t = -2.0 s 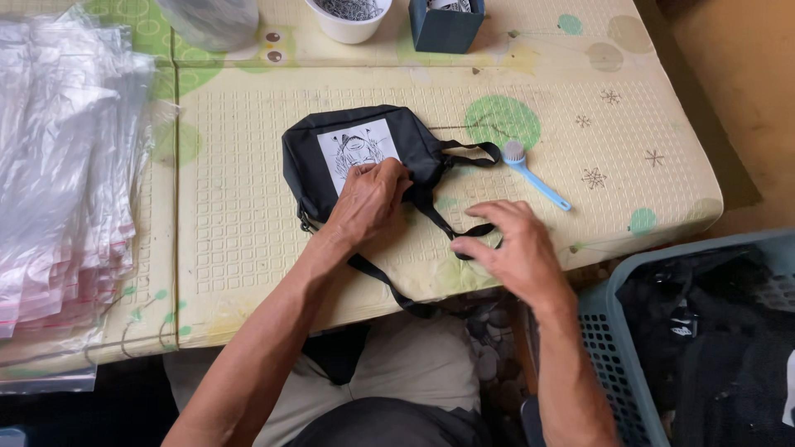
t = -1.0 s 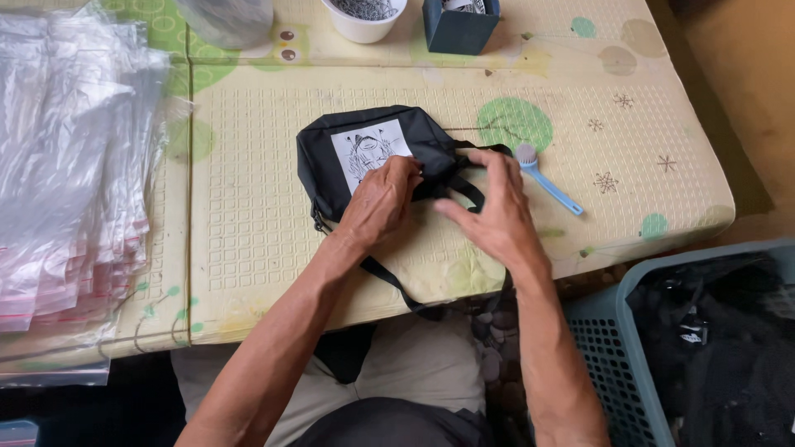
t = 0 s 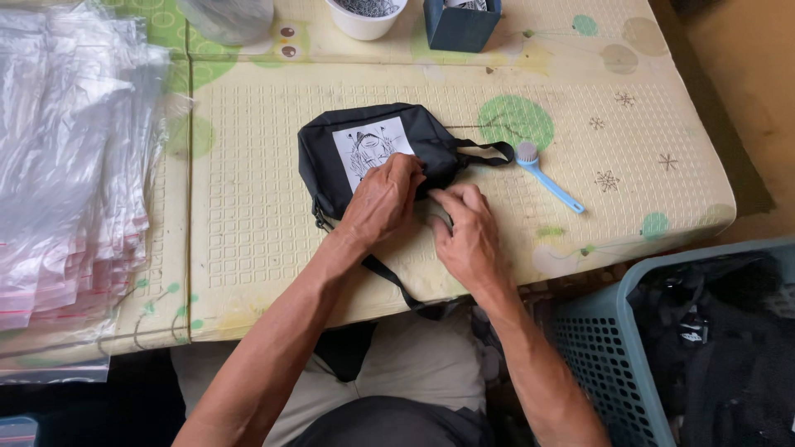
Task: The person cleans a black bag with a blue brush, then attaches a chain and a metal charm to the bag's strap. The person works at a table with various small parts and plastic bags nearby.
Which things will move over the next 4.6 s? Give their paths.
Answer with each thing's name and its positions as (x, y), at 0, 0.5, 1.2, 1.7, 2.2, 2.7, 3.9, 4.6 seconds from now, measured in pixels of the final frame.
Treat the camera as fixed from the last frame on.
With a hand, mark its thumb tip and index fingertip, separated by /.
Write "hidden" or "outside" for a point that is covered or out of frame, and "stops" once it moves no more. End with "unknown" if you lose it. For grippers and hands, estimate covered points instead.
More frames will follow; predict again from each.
right hand: (432, 217)/(432, 197) (459, 163)/(465, 136) (424, 195)/(426, 187) (454, 159)/(471, 140) (463, 211)/(465, 210) (454, 156)/(467, 135) (446, 199)/(465, 187) (453, 186)/(466, 180)

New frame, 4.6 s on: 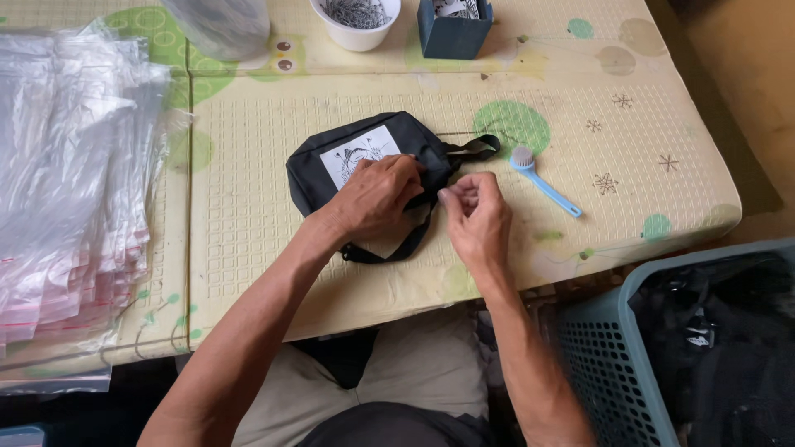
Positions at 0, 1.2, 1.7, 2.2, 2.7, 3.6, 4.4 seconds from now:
left hand: (418, 187)/(413, 187) (425, 190)/(438, 175) (426, 195)/(445, 174) (423, 191)/(445, 173) (423, 192)/(443, 171) (424, 202)/(426, 187) (413, 197)/(409, 191)
right hand: (446, 195)/(460, 188) (447, 191)/(463, 164) (457, 193)/(465, 172) (393, 225)/(409, 224) (410, 223)/(414, 224) (448, 193)/(458, 190) (436, 198)/(448, 194)

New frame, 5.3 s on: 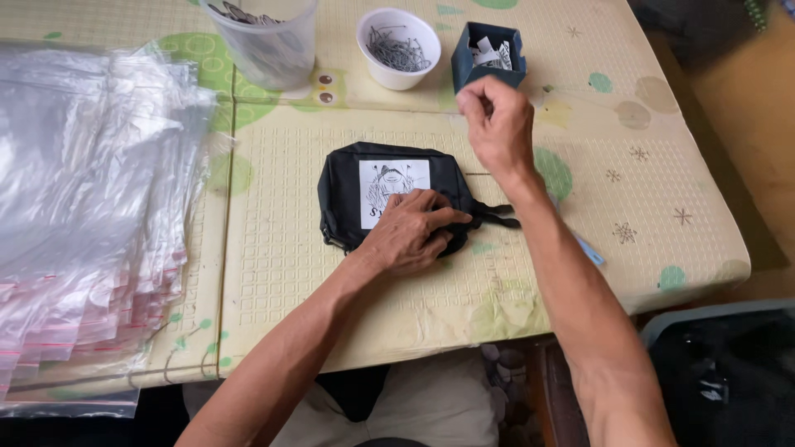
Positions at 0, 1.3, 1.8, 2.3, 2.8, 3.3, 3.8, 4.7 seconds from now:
small silver ball chain: hidden (410, 124) (392, 154) (385, 167) (384, 164) (378, 163) (381, 169) (373, 151)
left hand: (442, 236)/(470, 219) (400, 146)/(388, 124) (381, 132)/(371, 123) (367, 127)/(360, 125) (373, 132)/(358, 130) (376, 146)/(361, 135) (368, 138)/(354, 128) (353, 132)/(342, 123)
right hand: (464, 95)/(460, 106) (426, 106)/(435, 96) (402, 161)/(397, 161) (389, 172)/(389, 175) (388, 175)/(388, 175) (381, 185)/(382, 184) (384, 179)/(386, 180) (390, 172)/(389, 167)

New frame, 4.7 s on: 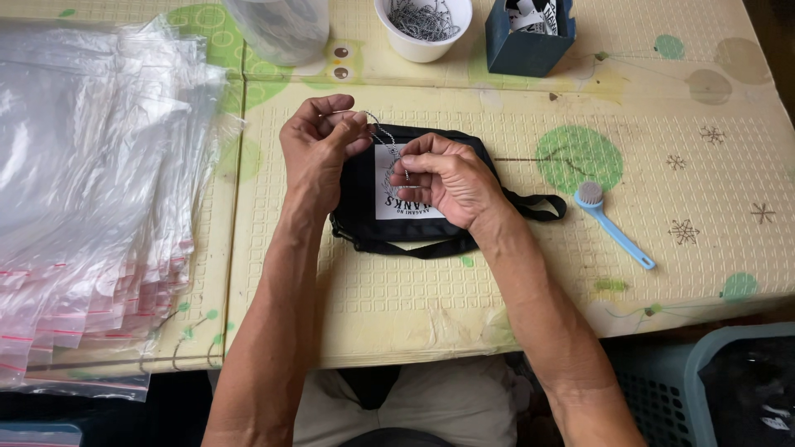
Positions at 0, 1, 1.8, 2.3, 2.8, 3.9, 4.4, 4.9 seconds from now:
left hand: (362, 114)/(351, 103) (357, 111)/(342, 84) (353, 116)/(337, 82) (344, 107)/(329, 98) (358, 116)/(329, 100) (354, 122)/(339, 104) (360, 128)/(345, 108) (376, 133)/(358, 108)
right hand: (403, 159)/(402, 153) (407, 172)/(409, 165) (406, 166)/(416, 155) (406, 165)/(411, 152) (413, 159)/(417, 148) (428, 144)/(429, 132) (432, 141)/(435, 125) (425, 131)/(419, 123)

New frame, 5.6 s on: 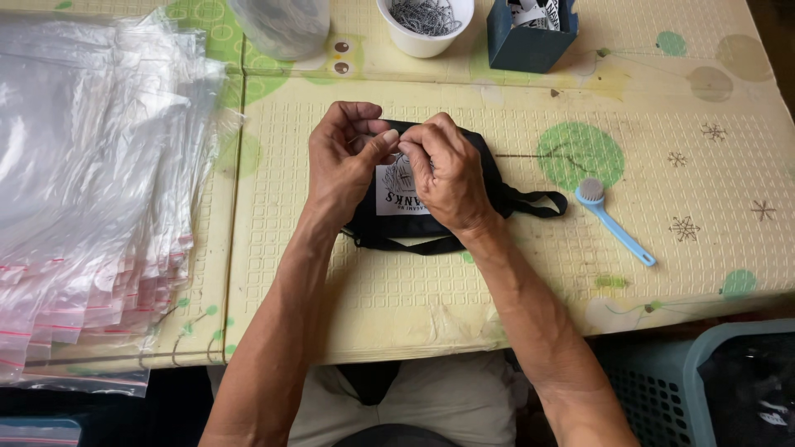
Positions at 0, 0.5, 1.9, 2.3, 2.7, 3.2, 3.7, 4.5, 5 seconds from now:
small silver ball chain: (397, 148) (408, 146) (462, 199) hidden hidden hidden hidden (507, 225) hidden
left hand: (393, 131)/(378, 115) (410, 145)/(392, 112) (462, 188)/(467, 187) (470, 211)/(472, 192) (502, 254)/(484, 229) (487, 237)/(479, 224) (481, 238)/(490, 230) (476, 244)/(481, 227) (472, 238)/(477, 234)
right hand: (405, 138)/(403, 144) (412, 132)/(410, 145) (466, 198)/(466, 199) (536, 234)/(531, 236) (521, 232)/(520, 234) (510, 234)/(511, 236) (507, 233)/(506, 232) (525, 226)/(519, 229) (525, 227)/(521, 231)

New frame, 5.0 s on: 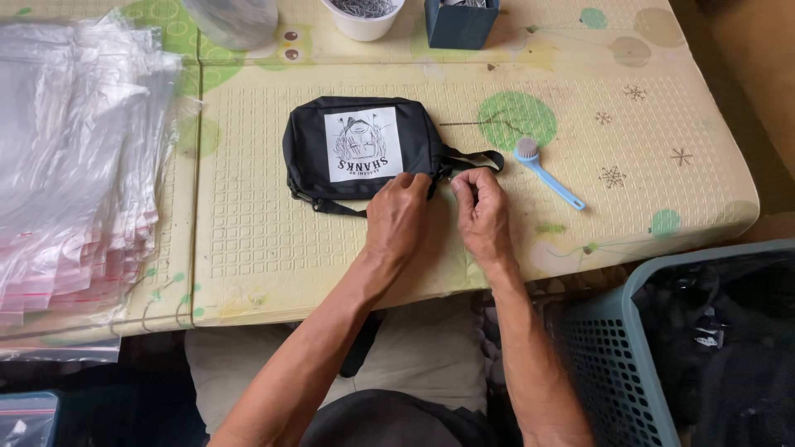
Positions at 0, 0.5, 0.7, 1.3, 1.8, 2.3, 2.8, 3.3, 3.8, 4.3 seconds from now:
left hand: (417, 196)/(421, 192) (429, 185)/(437, 188) (425, 182)/(436, 163) (424, 179)/(421, 157) (423, 179)/(422, 158) (419, 184)/(428, 164) (420, 183)/(425, 162) (422, 191)/(425, 166) (425, 191)/(427, 168) (424, 192)/(432, 174)
right hand: (459, 178)/(457, 183) (453, 183)/(453, 187) (452, 183)/(451, 184) (433, 182)/(437, 184) (431, 181)/(436, 184) (433, 181)/(436, 184) (432, 182)/(433, 187) (434, 179)/(437, 184) stops

